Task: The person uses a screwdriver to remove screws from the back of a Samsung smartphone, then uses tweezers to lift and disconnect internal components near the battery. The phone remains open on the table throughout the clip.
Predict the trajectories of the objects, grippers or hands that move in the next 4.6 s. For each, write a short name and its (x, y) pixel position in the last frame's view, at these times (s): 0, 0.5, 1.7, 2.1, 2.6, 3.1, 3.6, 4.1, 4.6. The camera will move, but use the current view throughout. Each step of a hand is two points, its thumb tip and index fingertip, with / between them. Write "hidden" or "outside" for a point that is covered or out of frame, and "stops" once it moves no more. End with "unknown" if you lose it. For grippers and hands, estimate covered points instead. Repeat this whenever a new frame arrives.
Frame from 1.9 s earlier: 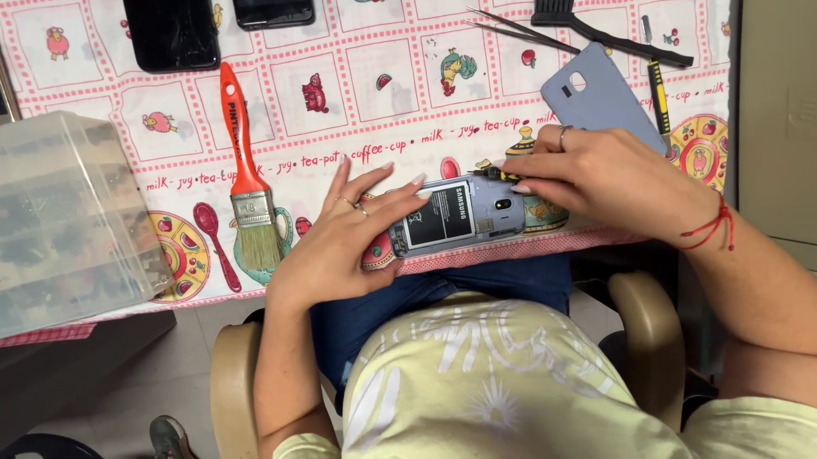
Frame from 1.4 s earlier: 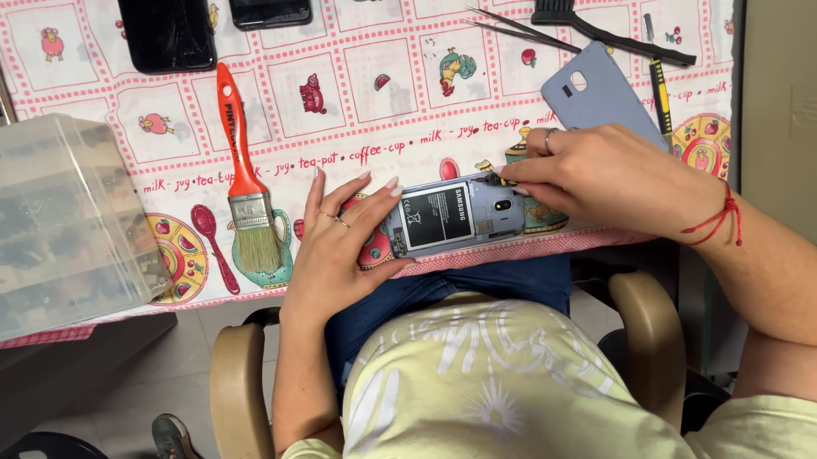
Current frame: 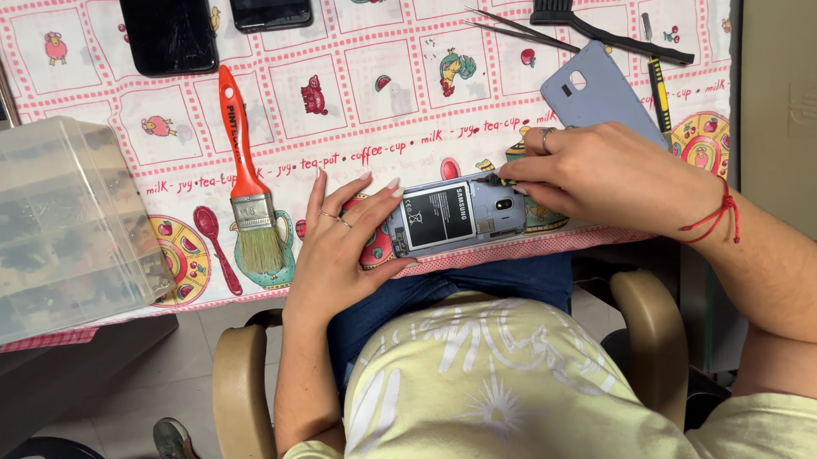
black and yellow screwdriver: (504, 180) (496, 176) hidden hidden (483, 174) hidden hidden hidden hidden
left hand: (414, 256)/(400, 199) (413, 257)/(399, 200) (414, 259)/(400, 201) (411, 259)/(399, 202) (413, 270)/(382, 220) (405, 266)/(377, 222) (405, 265)/(380, 224) (404, 267)/(385, 225) (406, 266)/(387, 223)
right hand: (530, 192)/(504, 174) (498, 181)/(552, 181) (472, 197)/(509, 158) (505, 164)/(502, 166) (524, 171)/(518, 170) (500, 166)/(476, 168) (496, 163)/(478, 170) (493, 165)/(479, 175) (489, 158)/(474, 160)

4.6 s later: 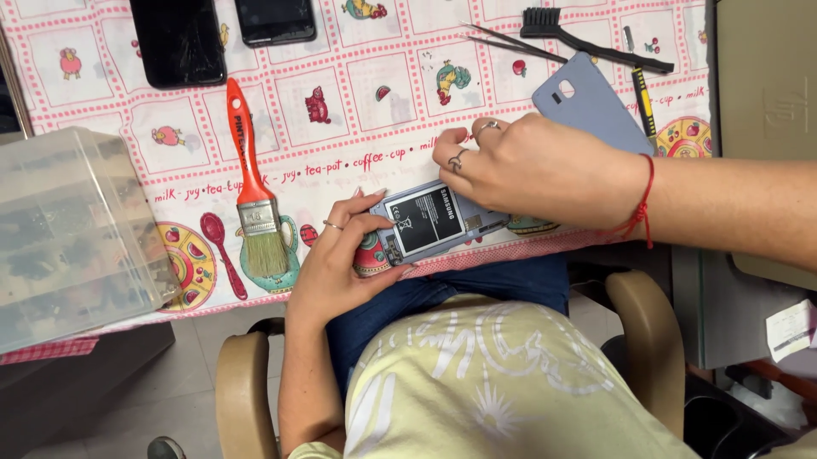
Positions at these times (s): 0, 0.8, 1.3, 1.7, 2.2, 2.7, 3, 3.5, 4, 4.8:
right hand: (485, 161)/(471, 164) (496, 168)/(488, 159) (493, 168)/(488, 172) (485, 166)/(455, 144) (487, 173)/(473, 167) (486, 167)/(471, 165) (511, 177)/(507, 198) (493, 188)/(481, 194) (491, 157)/(487, 155) (491, 159)/(498, 145)

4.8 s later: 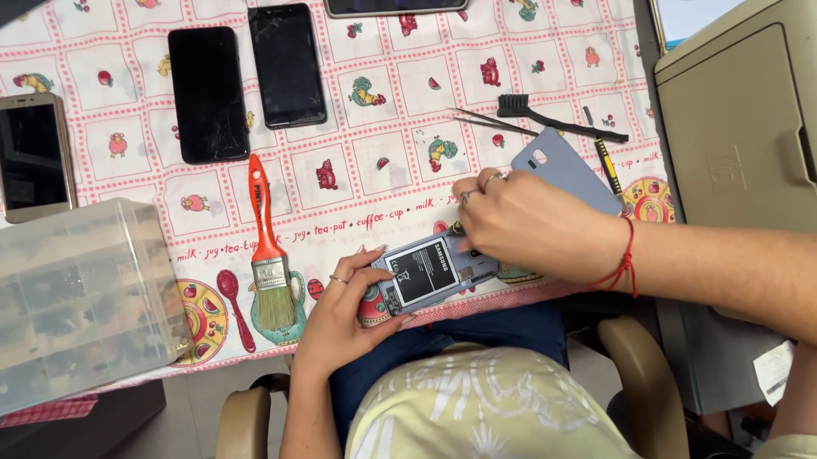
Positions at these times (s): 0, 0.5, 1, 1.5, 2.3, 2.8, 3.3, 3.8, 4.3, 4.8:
right hand: (477, 220)/(482, 208) (500, 212)/(491, 207) (472, 220)/(483, 204) (469, 222)/(484, 202) (494, 218)/(471, 211) (495, 224)/(475, 205) (491, 212)/(467, 208) (492, 218)/(468, 214) (495, 219)/(471, 209) (505, 220)/(470, 212)

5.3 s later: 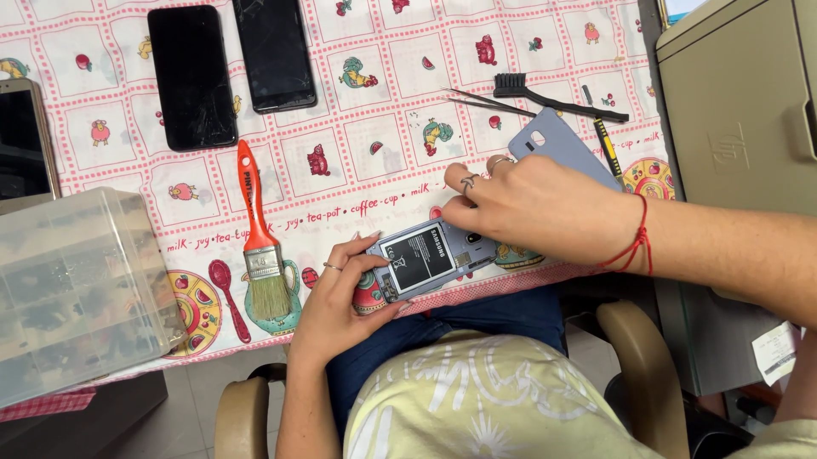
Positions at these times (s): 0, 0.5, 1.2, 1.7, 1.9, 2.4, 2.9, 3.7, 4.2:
right hand: (503, 208)/(473, 201) (497, 212)/(483, 199) (513, 203)/(486, 198) (512, 207)/(497, 198) (489, 216)/(499, 186) (506, 204)/(507, 191) (506, 215)/(505, 201) (504, 216)/(504, 200) (507, 218)/(501, 209)

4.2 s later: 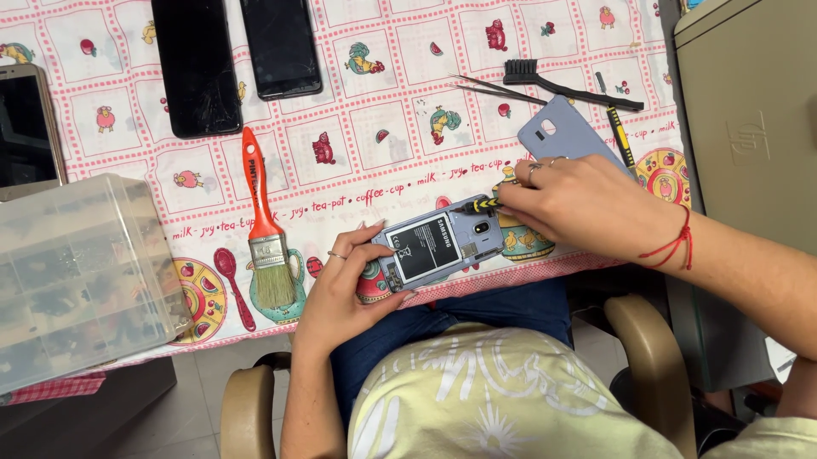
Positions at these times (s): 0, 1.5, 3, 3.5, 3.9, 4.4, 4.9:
black and yellow screwdriver: (492, 203) (463, 206) (469, 202) (478, 204) (485, 204) (493, 206) (525, 182)
right hand: (514, 210)/(508, 200) (521, 188)/(494, 190) (520, 176)/(507, 183) (492, 208)/(516, 195) (490, 210)/(528, 197) (510, 203)/(512, 197) (525, 191)/(548, 193)

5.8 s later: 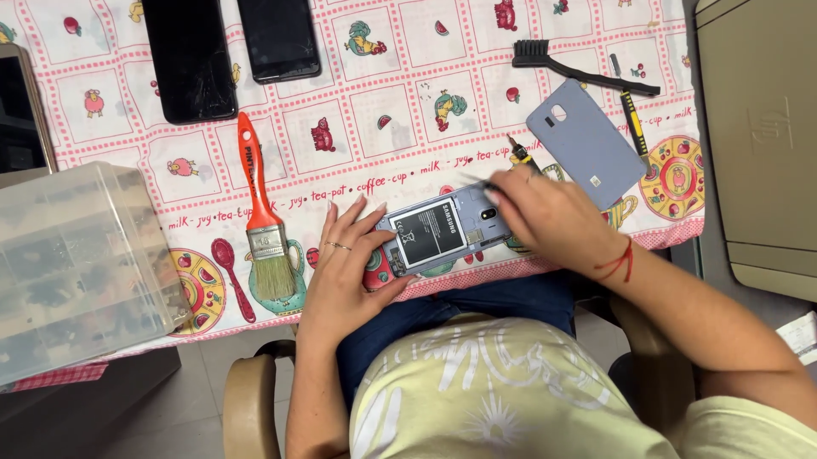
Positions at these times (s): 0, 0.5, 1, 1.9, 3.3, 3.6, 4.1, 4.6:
black tweezers: (488, 186) (487, 207) (485, 210) (487, 211) (485, 215) (491, 218) (490, 211) (479, 208)
right hand: (498, 199)/(492, 182) (492, 212)/(496, 210) (487, 217)/(494, 215) (490, 218)/(498, 217) (485, 219)/(494, 225) (484, 217)/(494, 223) (485, 215)/(503, 216) (480, 214)/(496, 216)

